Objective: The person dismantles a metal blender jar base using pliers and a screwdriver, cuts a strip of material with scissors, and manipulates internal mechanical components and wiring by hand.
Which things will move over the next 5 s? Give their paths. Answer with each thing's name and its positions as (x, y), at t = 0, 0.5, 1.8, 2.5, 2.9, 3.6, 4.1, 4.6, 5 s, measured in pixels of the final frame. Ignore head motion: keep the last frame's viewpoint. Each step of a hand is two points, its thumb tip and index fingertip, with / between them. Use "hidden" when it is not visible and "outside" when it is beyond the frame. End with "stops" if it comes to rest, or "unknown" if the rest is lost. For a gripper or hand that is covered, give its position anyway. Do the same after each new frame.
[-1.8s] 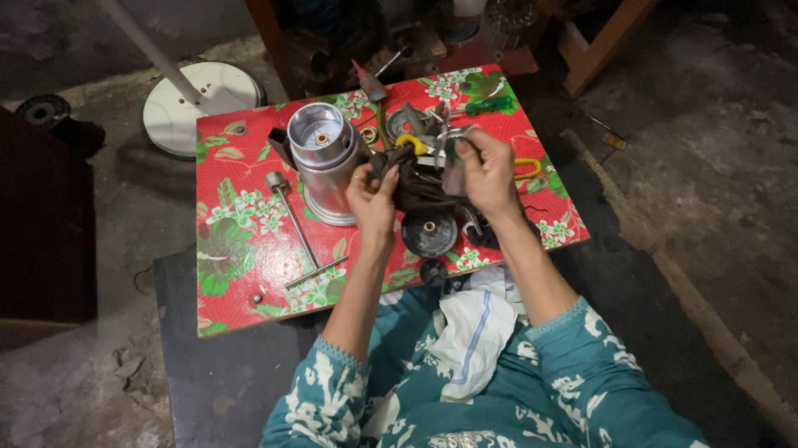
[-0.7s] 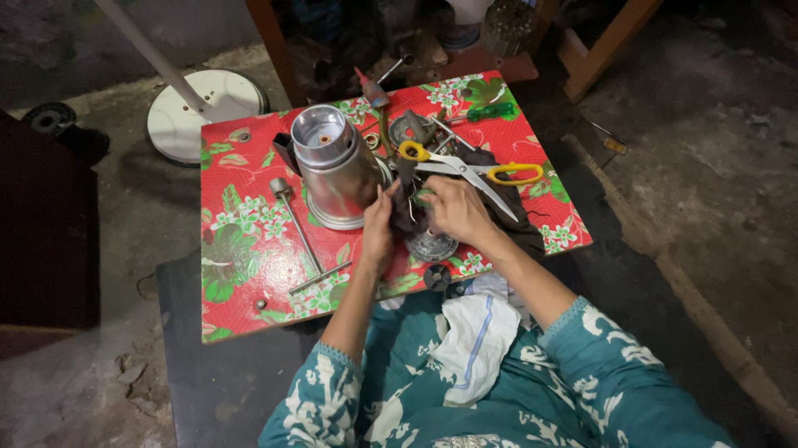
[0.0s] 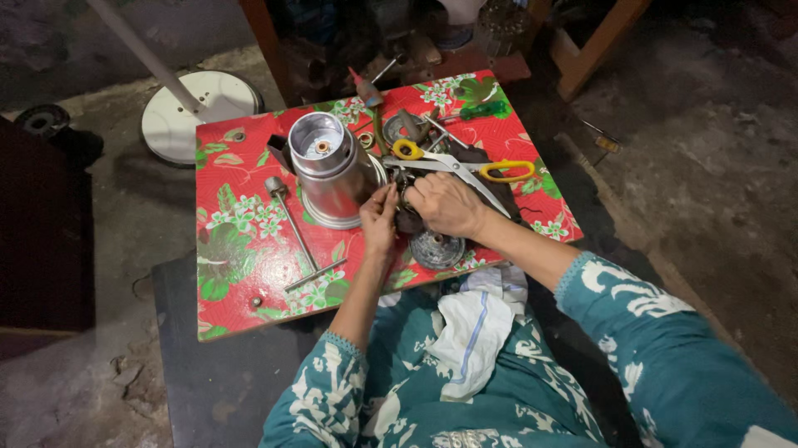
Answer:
pliers: (410, 194) (411, 199) (416, 176) (413, 177) (411, 183) (425, 197) (419, 185) (412, 186) (410, 184)
dark brown cloth: (408, 217) (408, 215) (410, 201) (409, 204) (405, 203) (409, 207) (409, 211) (403, 210) (399, 202)
small metal blender blade assembly: (401, 189) (401, 192) (408, 169) (402, 168) (403, 175) (407, 181) (403, 178) (403, 179) (399, 174)
left hand: (394, 191)/(400, 184) (394, 189)/(394, 180) (398, 169)/(402, 161) (392, 165)/(400, 164) (391, 170)/(396, 164) (393, 177)/(391, 163) (391, 176)/(396, 182) (389, 171)/(396, 174) (384, 163)/(387, 154)
right hand: (422, 205)/(420, 201) (412, 191)/(422, 194) (420, 181)/(431, 183) (426, 183)/(428, 177) (415, 186)/(422, 188) (416, 180)/(418, 190) (424, 189)/(428, 182) (419, 190)/(426, 190) (413, 179)/(418, 182)

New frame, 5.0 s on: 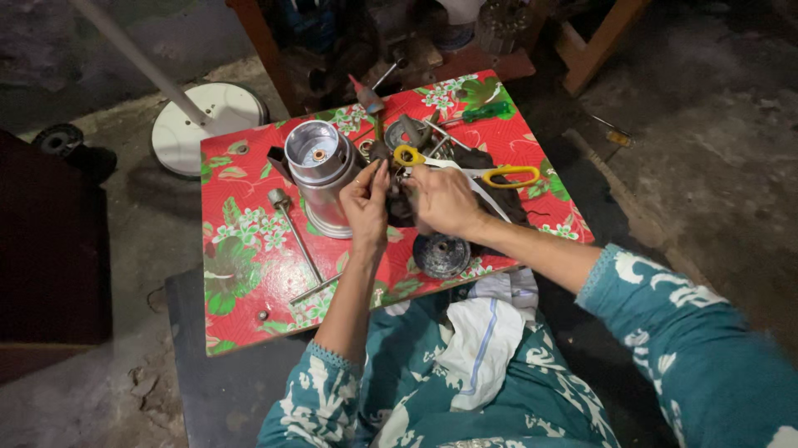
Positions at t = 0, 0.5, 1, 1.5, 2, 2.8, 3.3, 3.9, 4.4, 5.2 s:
pliers: (410, 189) (414, 192) (420, 197) (415, 188) (442, 177) (414, 182) (412, 189) (413, 187) (411, 188) (442, 181)
dark brown cloth: (400, 208) (403, 218) (404, 203) (403, 215) (417, 208) (407, 214) (413, 221) (410, 220) (407, 218) (413, 211)
left hand: (384, 169)/(386, 159) (393, 183)/(399, 191) (388, 173)/(384, 157) (397, 177)/(400, 194) (374, 170)/(375, 159) (390, 177)/(399, 188) (390, 174)/(391, 161) (398, 175)/(400, 195) (395, 177)/(405, 183) (372, 174)/(372, 163)
right hand: (413, 184)/(418, 186) (422, 205)/(426, 197) (411, 177)/(420, 202) (427, 203)/(428, 193) (449, 156)/(454, 180) (422, 199)/(414, 177) (413, 185)/(416, 195) (427, 205)/(426, 194) (417, 200)/(426, 199) (435, 167)/(436, 185)

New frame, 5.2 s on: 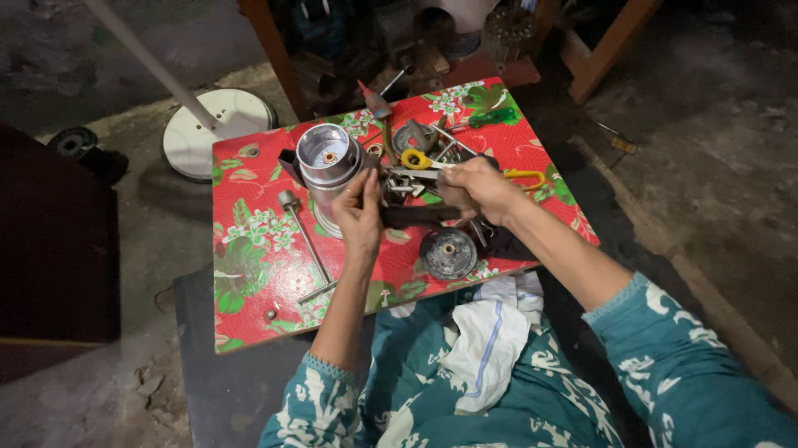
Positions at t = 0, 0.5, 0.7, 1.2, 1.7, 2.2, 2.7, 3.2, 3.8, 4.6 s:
pliers: (446, 187) (415, 193) (415, 191) (416, 193) (411, 192) (414, 192) (416, 191) (426, 214) (413, 191) (413, 191)
small metal blender blade assembly: (391, 185) (399, 187) stops
left hand: (377, 178)/(378, 168) (384, 180)/(394, 186) (393, 184)/(396, 205) (398, 185)/(398, 203) (393, 178)/(401, 188) (393, 178)/(399, 171) (395, 181)/(403, 190) (395, 181)/(396, 169) stops
right hand: (440, 172)/(440, 190) (421, 201)/(416, 187) (426, 214)/(416, 193) (428, 211)/(425, 196) (415, 201)/(421, 201) (427, 203)/(427, 199) (425, 204)/(426, 193) (416, 192)/(420, 207) (420, 203)/(422, 200) (422, 198)/(425, 192)

